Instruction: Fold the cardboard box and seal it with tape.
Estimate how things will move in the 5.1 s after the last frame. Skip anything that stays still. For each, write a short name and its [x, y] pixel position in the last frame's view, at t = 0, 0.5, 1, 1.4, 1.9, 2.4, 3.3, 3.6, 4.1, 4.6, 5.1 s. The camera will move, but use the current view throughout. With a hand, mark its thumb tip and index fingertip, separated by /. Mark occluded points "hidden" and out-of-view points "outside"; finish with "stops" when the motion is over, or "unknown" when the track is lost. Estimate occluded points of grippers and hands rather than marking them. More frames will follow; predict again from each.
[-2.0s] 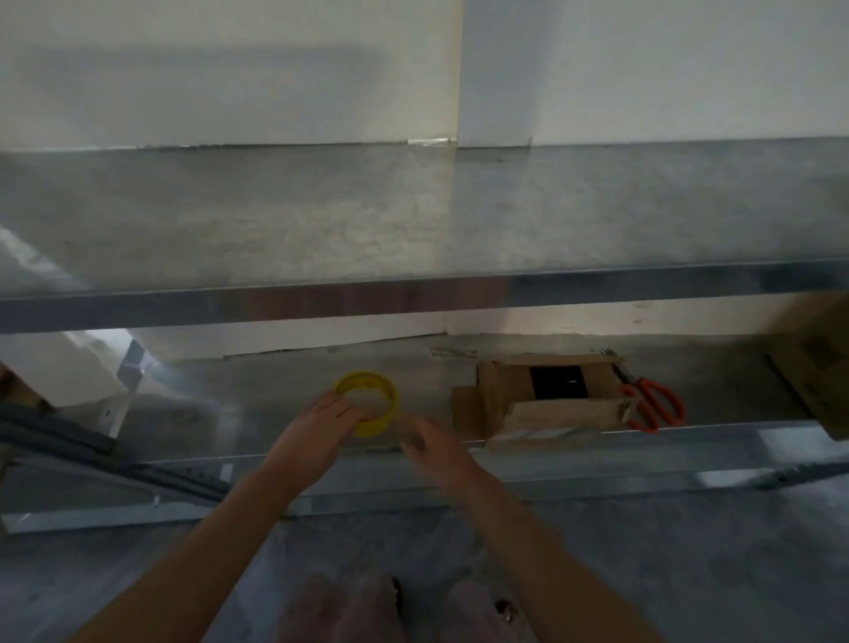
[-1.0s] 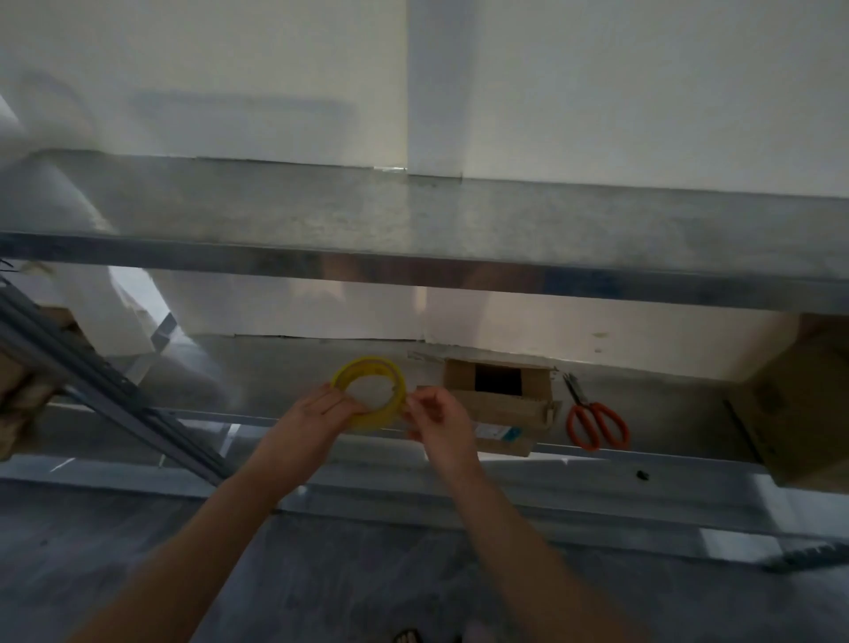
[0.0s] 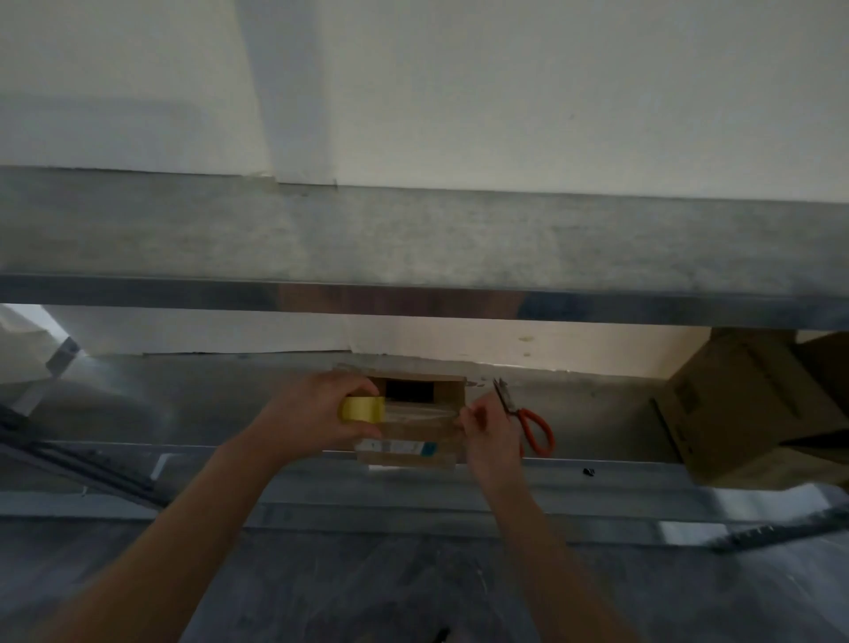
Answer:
yellow tape roll: [358, 410] [366, 403] [373, 393] [378, 392] [376, 391] [386, 386] [351, 356] [329, 369] [302, 390] [315, 415] [314, 415]
left hand: [384, 433]/[381, 394] [378, 408]/[387, 385] [369, 381]/[371, 368] [373, 373]/[376, 364] [375, 367]/[379, 349] [394, 391]/[385, 367] [360, 370]/[366, 341] [340, 384]/[337, 354] [321, 404]/[326, 378] [333, 404]/[333, 388] [324, 416]/[322, 394]
right hand: [467, 409]/[468, 417] [472, 388]/[471, 396] [472, 401]/[474, 407] [474, 399]/[470, 406] [469, 410]/[475, 398] [426, 423]/[445, 366] [427, 416]/[451, 363] [425, 416]/[448, 364] [424, 410]/[448, 368] [423, 410]/[447, 368] [424, 418]/[448, 361]

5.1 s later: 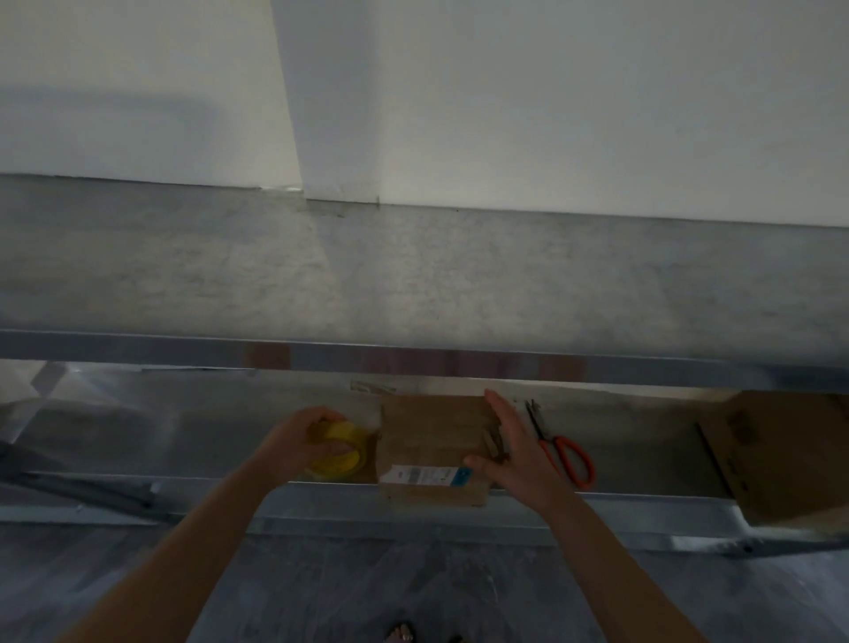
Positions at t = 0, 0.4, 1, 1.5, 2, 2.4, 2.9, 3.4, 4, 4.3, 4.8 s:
yellow tape roll: [337, 449] [343, 451] [343, 460] [329, 452] [317, 442] [316, 437] [318, 441] [312, 444] [323, 441] [323, 444] [309, 447]
red-handled scissors: [558, 451] [558, 451] [546, 448] [500, 545] [351, 530] [355, 506] [359, 498] [344, 490] [388, 501] [399, 503] [397, 531]
left hand: [349, 450]/[345, 425] [357, 449]/[357, 427] [361, 466]/[357, 441] [341, 459]/[345, 428] [329, 445]/[342, 418] [332, 440]/[344, 415] [336, 440]/[345, 418] [331, 439]/[341, 421] [339, 437]/[344, 419] [339, 441]/[343, 423] [324, 449]/[326, 429]
right hand: [462, 457]/[486, 390] [526, 459]/[535, 421] [553, 449]/[564, 456] [486, 581]/[510, 547] [334, 521]/[349, 525] [343, 502]/[346, 505] [366, 514]/[355, 504] [344, 473]/[347, 494] [364, 498]/[402, 482] [376, 493]/[409, 476] [376, 532]/[402, 508]

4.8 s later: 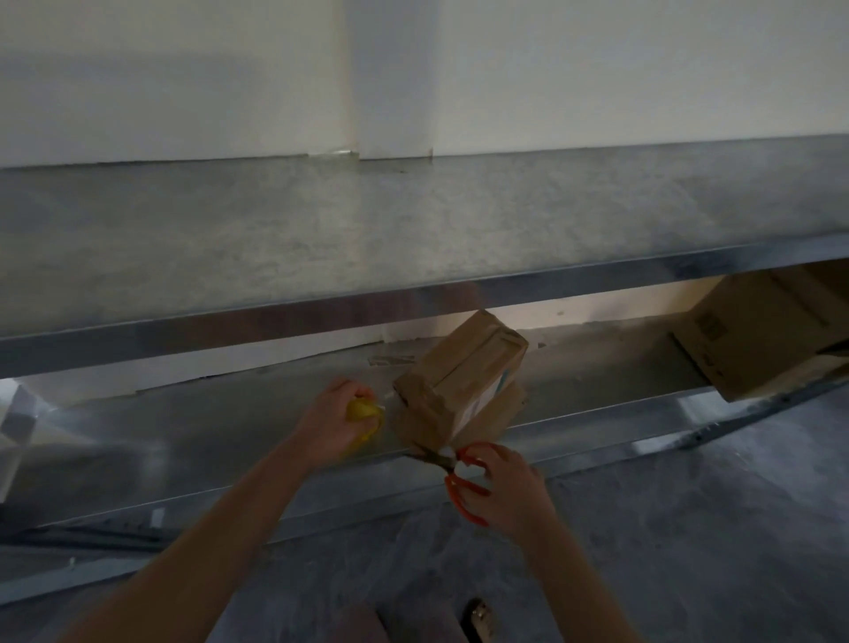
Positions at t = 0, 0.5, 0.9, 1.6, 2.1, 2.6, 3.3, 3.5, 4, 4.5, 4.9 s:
yellow tape roll: [359, 422] [365, 424] [370, 444] [343, 448] [253, 451] [216, 445] [222, 451] stops
small cardboard box: [462, 378] [462, 378] [462, 378] [462, 378] [462, 378] [462, 378] [462, 378] [462, 378] [470, 378] [437, 397] [419, 393]
red-handled scissors: [463, 476] [579, 399] [554, 383] [563, 386] stops
left hand: [376, 420]/[374, 400] [384, 425]/[381, 406] [391, 441]/[385, 420] [368, 459]/[364, 432] [261, 465]/[264, 421] [246, 468]/[238, 432] [268, 453]/[266, 415] [329, 451]/[334, 400] [460, 404]/[419, 370] [421, 404]/[377, 367] [423, 436]/[369, 374]
right hand: [449, 479]/[461, 455] [572, 406]/[589, 393] [557, 396]/[573, 378] [403, 455]/[398, 414] [288, 449]/[286, 447] [280, 457]/[286, 459] [305, 448]/[316, 418] [357, 422]/[360, 381] [489, 360]/[497, 321] [475, 377]/[483, 346] [440, 393]/[464, 379]

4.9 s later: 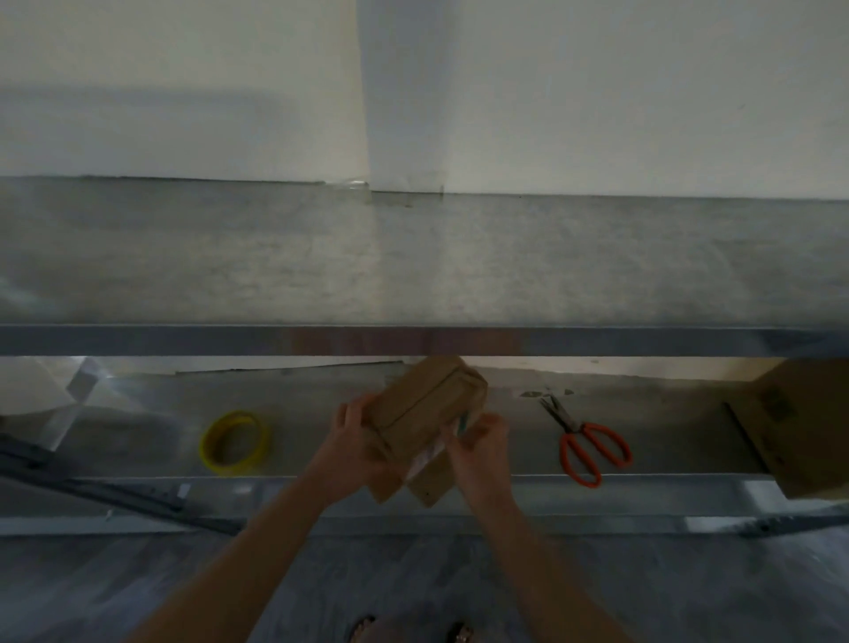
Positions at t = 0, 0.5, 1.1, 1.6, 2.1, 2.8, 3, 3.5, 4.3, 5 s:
yellow tape roll: [235, 443] [235, 443] [235, 443] [239, 443] [210, 436] [288, 456] [296, 484] [305, 465] [327, 464] [313, 451]
small cardboard box: [424, 422] [399, 417] [397, 418] [397, 418] [397, 418] [397, 418] [397, 418] [397, 418] [397, 418] [391, 415]
left hand: [411, 469]/[376, 395] [387, 454]/[372, 397] [221, 499]/[220, 461] [212, 494]/[233, 470] [206, 461]/[226, 440] [311, 476]/[314, 442] [314, 488]/[325, 439] [329, 467]/[325, 441] [348, 465]/[354, 415] [337, 464]/[341, 415]
right hand: [442, 427]/[471, 416] [406, 450]/[423, 410] [272, 481]/[289, 437] [260, 472]/[272, 451] [266, 453]/[269, 451] [391, 453]/[388, 458] [423, 448]/[423, 453] [447, 440]/[444, 440] [442, 442]/[438, 436] [387, 436]/[404, 394]

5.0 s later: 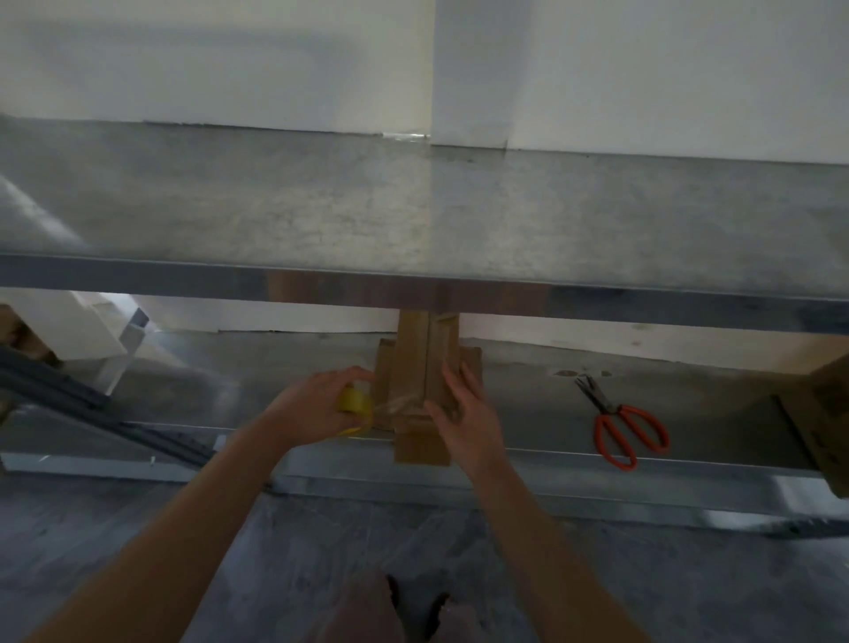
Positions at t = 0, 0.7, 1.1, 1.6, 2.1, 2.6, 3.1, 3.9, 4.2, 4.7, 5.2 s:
yellow tape roll: [352, 410] [327, 402] [335, 403] [360, 409] [346, 404] [338, 403] [332, 401] [331, 402] [315, 410] [314, 410] [308, 414]
red-handled scissors: [621, 423] [621, 423] [621, 423] [609, 418] [612, 434] [389, 501] [376, 472] [367, 475] [369, 470] [370, 466] [403, 474]
left hand: [374, 424]/[378, 378] [344, 413]/[345, 389] [351, 412]/[348, 391] [378, 417]/[375, 396] [365, 413]/[367, 389] [356, 414]/[357, 390] [349, 411]/[352, 387] [342, 407]/[353, 384] [336, 408]/[353, 392] [335, 408]/[349, 395] [333, 409]/[345, 401]
right hand: [424, 401]/[442, 361] [428, 403]/[443, 362] [433, 408]/[461, 365] [612, 431]/[630, 412] [610, 443]/[632, 446] [375, 498]/[398, 513] [355, 449]/[375, 462] [352, 460]/[357, 472] [366, 462]/[357, 466] [373, 477]/[362, 469] [399, 468]/[393, 480]

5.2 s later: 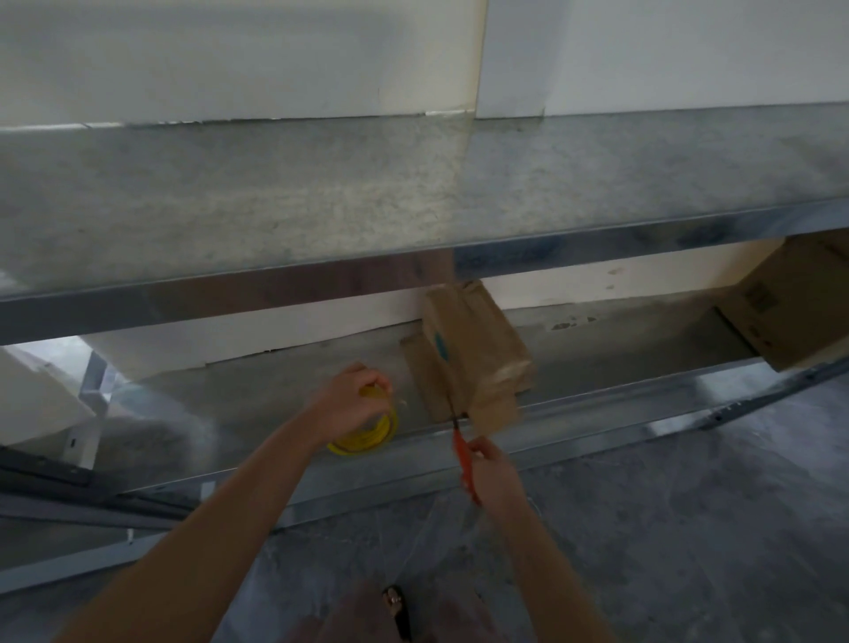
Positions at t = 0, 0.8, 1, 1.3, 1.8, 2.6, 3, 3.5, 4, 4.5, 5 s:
yellow tape roll: [362, 419] [410, 411] [425, 411] [431, 419] [405, 418] [302, 426] [279, 408] [294, 418] stops
small cardboard box: [474, 355] [474, 355] [474, 355] [474, 355] [474, 355] [474, 355] [474, 355] [474, 355] [474, 355] [474, 355] [503, 357]
red-handled scissors: [463, 452] [592, 400] [593, 376] [564, 369] [574, 372] stops
left hand: [390, 406]/[397, 396] [430, 404]/[442, 385] [449, 401]/[453, 381] [458, 407]/[454, 386] [432, 417]/[427, 392] [323, 435]/[317, 409] [309, 434]/[316, 410] [308, 442]/[326, 417] [330, 440]/[323, 409] [493, 412]/[466, 369] [506, 396]/[468, 363]
right hand: [456, 447]/[456, 460] [585, 404]/[601, 389] [588, 379]/[603, 385] [568, 383]/[567, 369] [516, 431]/[517, 386] [370, 423]/[364, 423] [361, 413]/[363, 419] [375, 426]/[377, 431] [373, 428]/[385, 417] [528, 389]/[527, 352] [531, 391]/[529, 357]

